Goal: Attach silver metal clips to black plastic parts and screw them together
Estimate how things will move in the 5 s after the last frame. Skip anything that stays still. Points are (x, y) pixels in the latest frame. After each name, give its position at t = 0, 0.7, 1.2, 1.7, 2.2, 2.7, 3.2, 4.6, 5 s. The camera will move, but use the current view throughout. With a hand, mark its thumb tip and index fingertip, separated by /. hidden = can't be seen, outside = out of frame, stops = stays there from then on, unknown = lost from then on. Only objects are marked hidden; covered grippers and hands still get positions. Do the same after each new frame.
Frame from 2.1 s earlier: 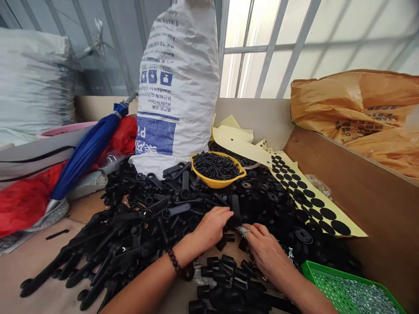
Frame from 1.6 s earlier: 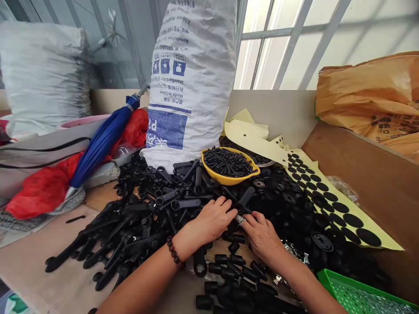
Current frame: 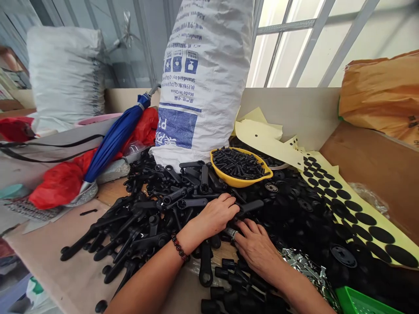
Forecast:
flat black plastic lever arm: (250, 208) (247, 207) (248, 211) (246, 204) (246, 208) (249, 216) (248, 211) (244, 202) (244, 202)
left hand: (227, 213)/(236, 215) (226, 212)/(236, 215) (228, 216)/(235, 219) (236, 228)/(234, 220) (229, 221)/(231, 218) (234, 226)/(235, 224) (235, 218)/(234, 221) (263, 232)/(262, 235) (266, 250)/(263, 244)
right hand: (242, 240)/(234, 238) (245, 236)/(241, 237) (258, 230)/(254, 232) (254, 227)/(245, 226) (251, 222)/(246, 226) (258, 230)/(253, 238) (263, 228)/(253, 228) (281, 237)/(276, 237) (280, 237)/(276, 234)

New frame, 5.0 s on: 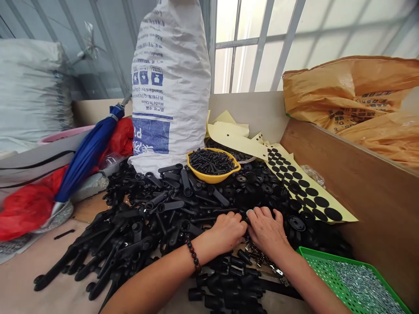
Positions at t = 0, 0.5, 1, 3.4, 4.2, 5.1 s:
handful of small black pins: hidden hidden hidden (214, 156) (252, 216) hidden
left hand: (242, 236)/(239, 231) (240, 233)/(238, 229) (233, 234)/(235, 231) (218, 157)/(215, 152) (255, 215)/(254, 226) (240, 232)/(245, 232)
right hand: (252, 222)/(249, 221) (254, 226)/(251, 227) (254, 247)/(251, 251) (251, 243)/(251, 248) (259, 245)/(255, 249) (267, 240)/(262, 245)

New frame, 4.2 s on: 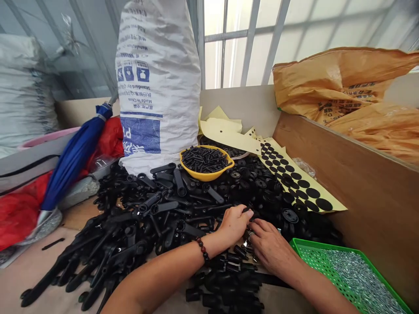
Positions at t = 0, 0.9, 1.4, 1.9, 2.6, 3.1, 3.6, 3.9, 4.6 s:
left hand: (250, 211)/(249, 222) (236, 229)/(241, 229) (246, 234)/(245, 234) (247, 238)/(246, 238) (245, 234)/(255, 233) (218, 241)/(218, 244) (222, 245)/(224, 243) (226, 243)/(229, 243) (220, 224)/(227, 220)
right hand: (255, 241)/(251, 244) (262, 236)/(258, 241) (262, 233)/(257, 238) (261, 233)/(257, 240) (248, 233)/(253, 248) (249, 234)/(266, 247) (248, 234)/(262, 251) (247, 236)/(261, 253) (245, 237)/(259, 255)

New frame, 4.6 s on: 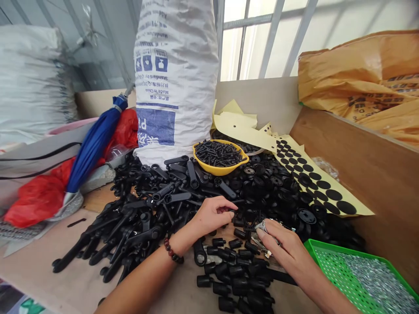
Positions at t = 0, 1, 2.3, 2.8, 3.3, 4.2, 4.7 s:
short black plastic sleeve: (228, 210) (257, 258) (263, 281) (218, 260) hidden hidden hidden
short black plastic sleeve: hidden hidden hidden hidden hidden (231, 217) (233, 226)
left hand: (232, 216)/(239, 213) (262, 257)/(259, 255) (266, 282)/(262, 279) (217, 262)/(223, 266) (235, 230)/(235, 238) (230, 220)/(236, 216) (229, 233)/(240, 223)
right hand: (259, 229)/(273, 248) (269, 264)/(260, 278) (273, 288)/(272, 306) (270, 275)/(274, 288) (259, 237)/(258, 243) (246, 227)/(247, 225) (249, 222)/(253, 231)

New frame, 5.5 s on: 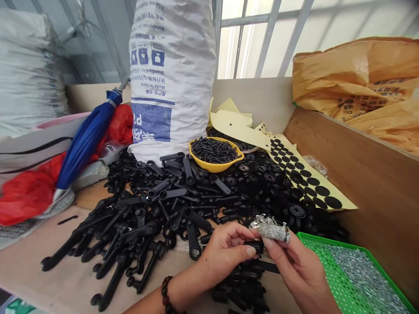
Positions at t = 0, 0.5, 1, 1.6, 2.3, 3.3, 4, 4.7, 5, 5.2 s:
short black plastic sleeve: (255, 247) (261, 252) (265, 262) (264, 268) (265, 271) hidden hidden hidden hidden hidden
left hand: (261, 254)/(256, 241) (261, 249)/(261, 244) (263, 264)/(278, 259) (263, 266)/(272, 267) (268, 274)/(272, 269) (238, 225)/(240, 230) (225, 217)/(231, 218) (238, 221)/(245, 218) (247, 211)/(243, 209) (250, 216)/(248, 218)
right hand: (266, 242)/(261, 242) (275, 258)/(261, 246) (269, 263)/(262, 273) (274, 277)/(263, 285) (274, 272)/(269, 291) (262, 233)/(262, 240) (245, 227)/(243, 231) (257, 210)/(256, 216) (260, 213)/(256, 211) (260, 218)/(257, 216)

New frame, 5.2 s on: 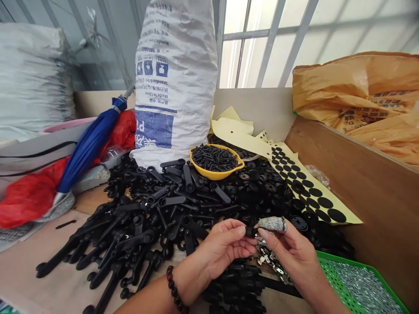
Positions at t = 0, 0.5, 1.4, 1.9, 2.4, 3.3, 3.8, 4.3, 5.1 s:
short black plastic sleeve: (250, 231) (250, 248) (259, 262) (259, 268) (247, 267) hidden hidden hidden hidden
short black plastic sleeve: hidden hidden hidden hidden hidden hidden hidden (225, 219) (242, 229)
small silver metal clip: (257, 231) (256, 246) hidden hidden hidden hidden hidden hidden hidden
left hand: (250, 228)/(248, 230) (248, 245)/(249, 245) (259, 267)/(263, 261) (261, 268)/(259, 264) (247, 273)/(251, 270) (234, 234)/(237, 239) (228, 223)/(233, 222) (225, 223)/(229, 220) (240, 237)/(245, 234)
right hand: (260, 231)/(258, 228) (263, 254)/(256, 256) (268, 267)/(259, 271) (272, 275)/(267, 290) (259, 269)/(257, 284) (248, 229)/(247, 233) (243, 225)/(243, 229) (243, 230)/(240, 232) (246, 226)/(240, 223)

